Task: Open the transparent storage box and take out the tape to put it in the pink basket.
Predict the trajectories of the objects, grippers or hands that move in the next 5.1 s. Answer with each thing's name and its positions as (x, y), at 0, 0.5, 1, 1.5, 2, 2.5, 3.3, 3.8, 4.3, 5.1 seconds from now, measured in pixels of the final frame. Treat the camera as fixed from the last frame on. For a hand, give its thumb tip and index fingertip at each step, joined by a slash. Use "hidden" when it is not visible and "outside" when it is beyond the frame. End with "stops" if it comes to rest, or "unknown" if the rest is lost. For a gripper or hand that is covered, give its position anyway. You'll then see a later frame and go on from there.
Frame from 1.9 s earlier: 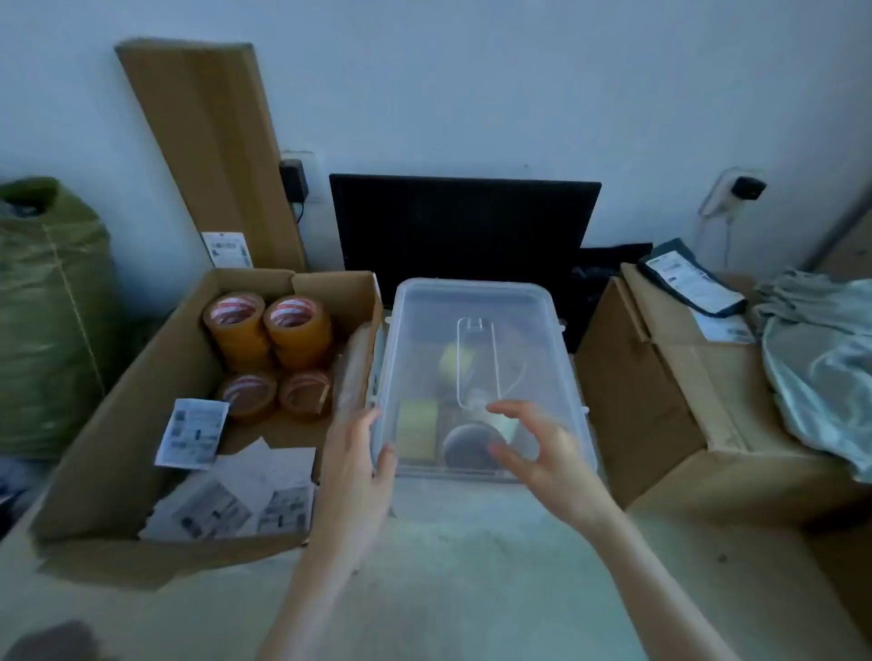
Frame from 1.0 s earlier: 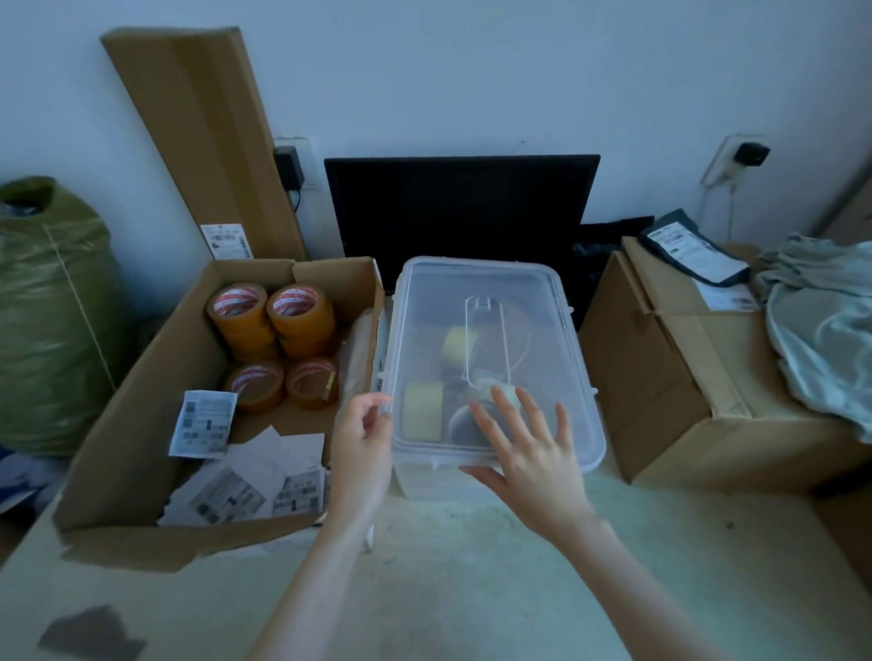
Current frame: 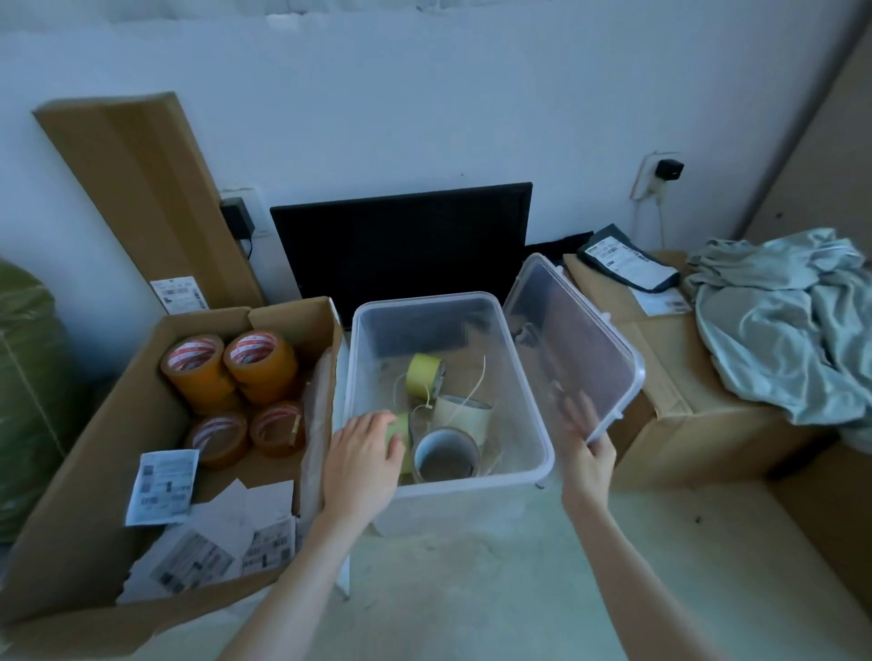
pale yellow tape roll: hidden hidden hidden (481, 448) (456, 424) (490, 367) (528, 360) (552, 382) (712, 619) outside
wide yellow tape roll: (401, 439) (401, 439) (401, 439) (401, 439) (401, 439) (401, 439) (406, 416) (456, 421) (611, 578) outside
left hand: (399, 429)/(397, 409) (396, 429)/(398, 423) (383, 429)/(393, 416) (339, 430)/(351, 415) (349, 401)/(365, 389) (398, 426)/(420, 414) (400, 412)/(414, 404) (433, 433)/(432, 422) (569, 580)/(566, 575) outside
right hand: (570, 436)/(575, 397) (559, 465)/(559, 469) (520, 408)/(512, 403) (468, 449)/(478, 453) (479, 411)/(471, 414) (512, 373)/(513, 348) (535, 374)/(565, 352) (562, 408)/(593, 393) outside outside

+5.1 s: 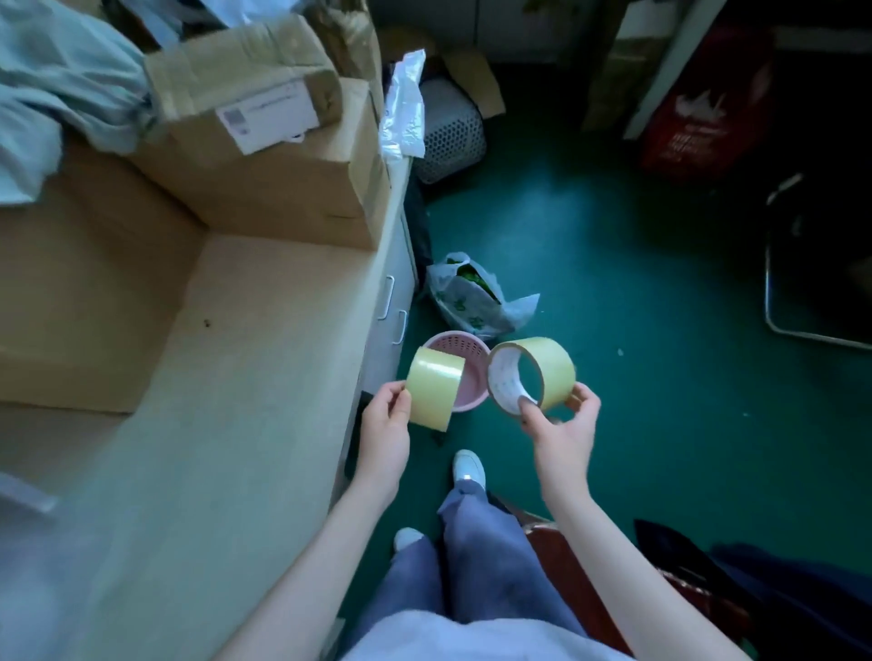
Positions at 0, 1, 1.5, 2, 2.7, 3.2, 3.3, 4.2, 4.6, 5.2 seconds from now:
pale yellow tape roll: (531, 376) (509, 379) (499, 390) (454, 388) stops
wide yellow tape roll: (435, 388) (450, 370) (461, 366) (461, 366) (461, 366) (461, 366) hidden hidden hidden hidden
left hand: (404, 392)/(417, 388) (444, 371)/(444, 367) (438, 369)/(437, 363) (409, 384)/(416, 380) (422, 379)/(437, 371) (335, 395)/(355, 383) (304, 407)/(322, 396) outside outside outside
right hand: (524, 401)/(562, 385) (499, 377)/(521, 373) (495, 387)/(514, 385) (479, 384)/(480, 377) (498, 374)/(491, 363) (455, 382)/(444, 373) (423, 378)/(410, 370) outside outside outside

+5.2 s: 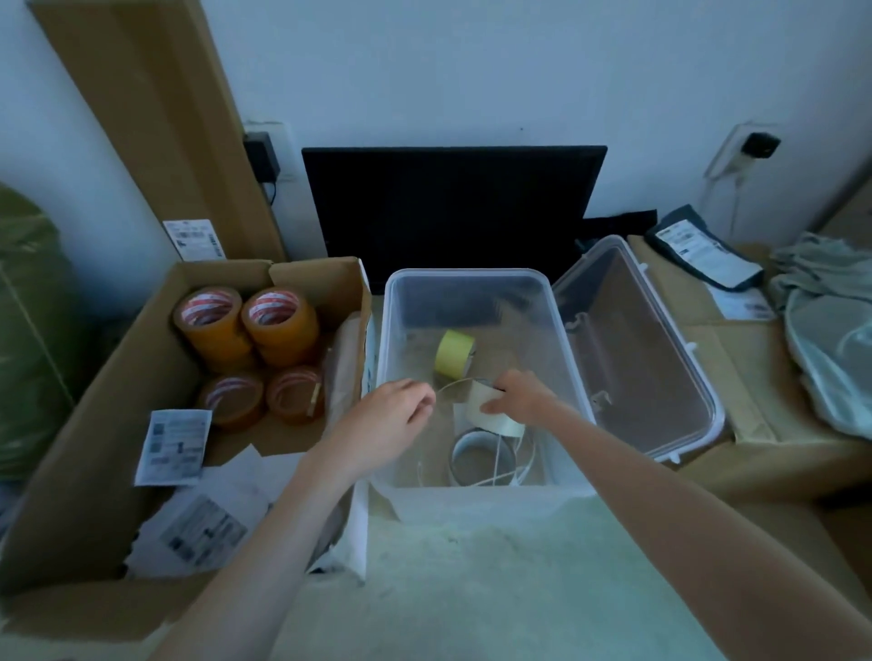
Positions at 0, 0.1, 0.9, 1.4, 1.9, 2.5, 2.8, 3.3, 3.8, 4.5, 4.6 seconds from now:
cream white tape roll: (496, 409) (495, 399) (558, 333) (552, 339) (531, 318) (543, 357) (590, 395) outside outside outside outside
greyish clear tape roll: (482, 459) (482, 459) (478, 459) (457, 424) (433, 369) (415, 374) (458, 389) (736, 626) outside outside outside
left hand: (433, 403)/(439, 403) (437, 393)/(441, 398) (464, 449)/(445, 438) (435, 414)/(437, 410) (436, 353)/(405, 333) (412, 353)/(391, 336) (451, 375)/(430, 358) (756, 631)/(732, 579) outside outside outside
right hand: (482, 407)/(496, 404) (484, 393)/(498, 393) (597, 312)/(575, 317) (589, 324)/(570, 326) (559, 299)/(566, 319) (587, 370)/(579, 364) (633, 424)/(625, 418) outside outside outside outside

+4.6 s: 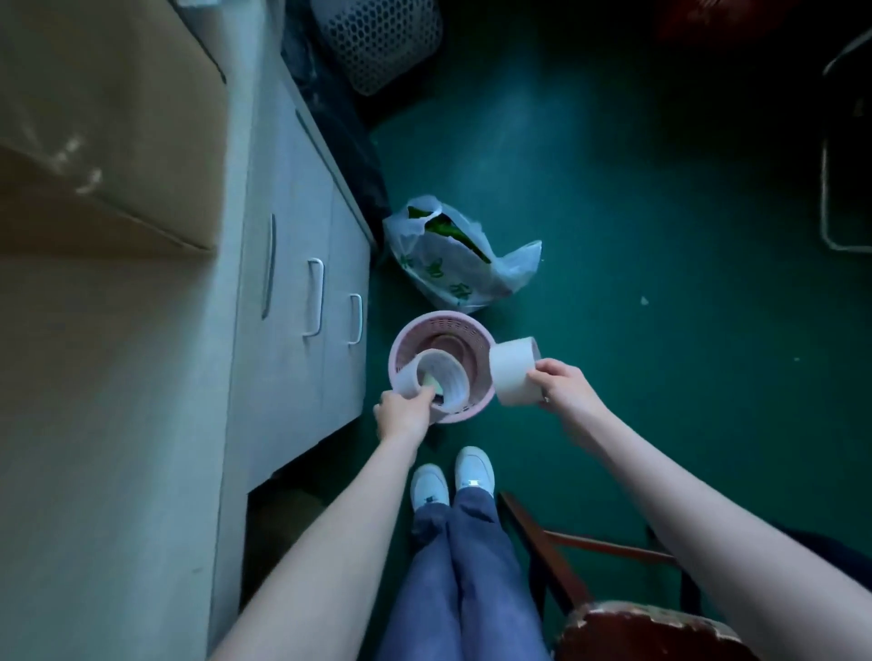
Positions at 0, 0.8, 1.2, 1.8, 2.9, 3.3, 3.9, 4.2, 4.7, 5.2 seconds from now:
cream white tape roll: (516, 371) (481, 376) (457, 381) stops
greyish clear tape roll: (433, 382) (448, 356) stops
left hand: (431, 381)/(411, 396) (392, 392)/(407, 386) (393, 402)/(408, 395) (389, 515)/(429, 510) unknown
right hand: (529, 381)/(521, 380) (490, 386)/(475, 376) (502, 384)/(487, 376) (566, 493)/(540, 491) unknown

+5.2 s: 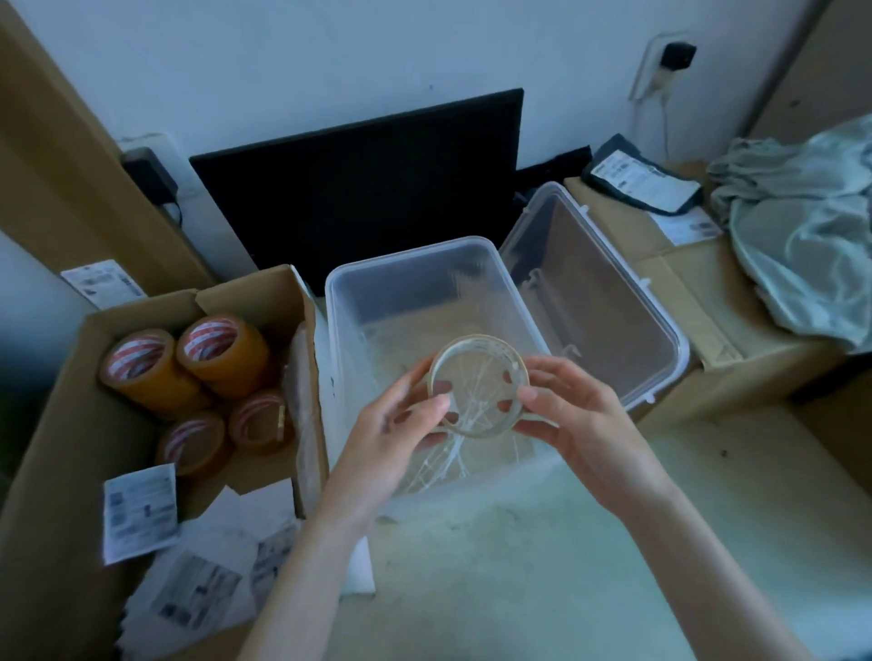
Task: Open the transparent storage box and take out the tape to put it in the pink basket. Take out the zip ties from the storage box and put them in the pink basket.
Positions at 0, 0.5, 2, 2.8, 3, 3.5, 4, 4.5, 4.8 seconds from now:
yellow-green tape roll: (478, 386) (676, 614) outside (725, 653) (725, 653) (725, 653) hidden hidden hidden
left hand: (448, 398)/(444, 351) (644, 616)/(651, 554) outside outside outside outside (698, 578)/(729, 592) (432, 480)/(452, 481) (426, 396)/(432, 385)
right hand: (518, 400)/(509, 371) outside/(722, 613) outside outside outside outside (792, 613)/(787, 606) (552, 480)/(542, 478) (521, 401)/(508, 395)

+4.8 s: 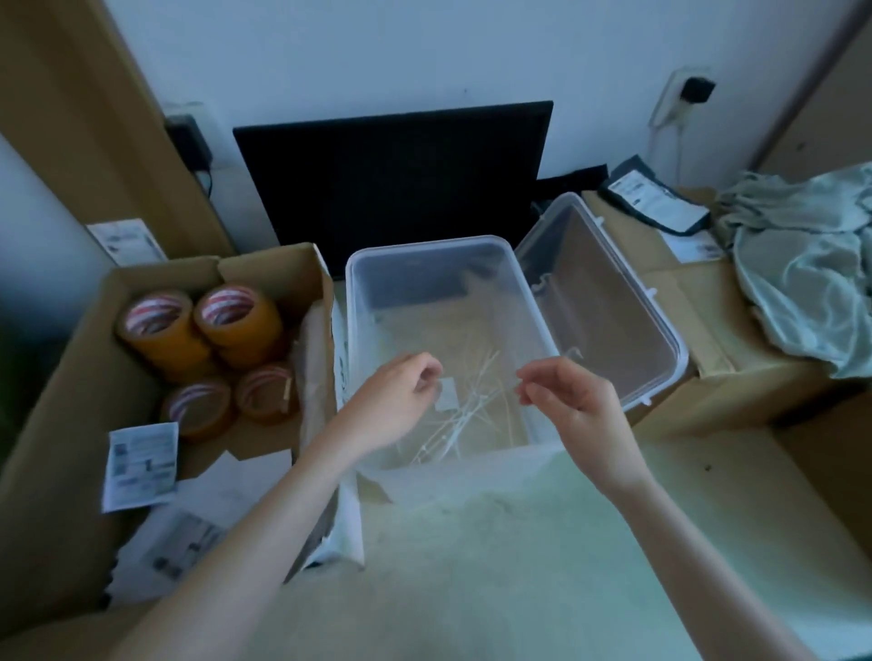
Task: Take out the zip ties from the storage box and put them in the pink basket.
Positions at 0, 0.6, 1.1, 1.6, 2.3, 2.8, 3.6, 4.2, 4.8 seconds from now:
bunch of white zip ties: (459, 420) (451, 436) (431, 407) (402, 344) (406, 339) (429, 346) (388, 342) (402, 347) (417, 375)
white zip ties: hidden hidden hidden (454, 335) (509, 309) (516, 298) (517, 305) (494, 310) (487, 319)
left hand: (439, 376)/(444, 368) (466, 414)/(458, 401) (431, 382)/(429, 400) (406, 322)/(420, 340) (410, 325)/(427, 342) (434, 344)/(437, 365) (401, 316)/(409, 342) (419, 327)/(413, 357) (444, 350)/(444, 380)
right hand: (529, 388)/(520, 379) (554, 348)/(541, 333) (553, 348)/(540, 335) (484, 348)/(478, 308) (510, 319)/(500, 329) (498, 312)/(504, 330) (492, 314)/(499, 316) (466, 340)/(469, 331) (471, 327)/(476, 347)

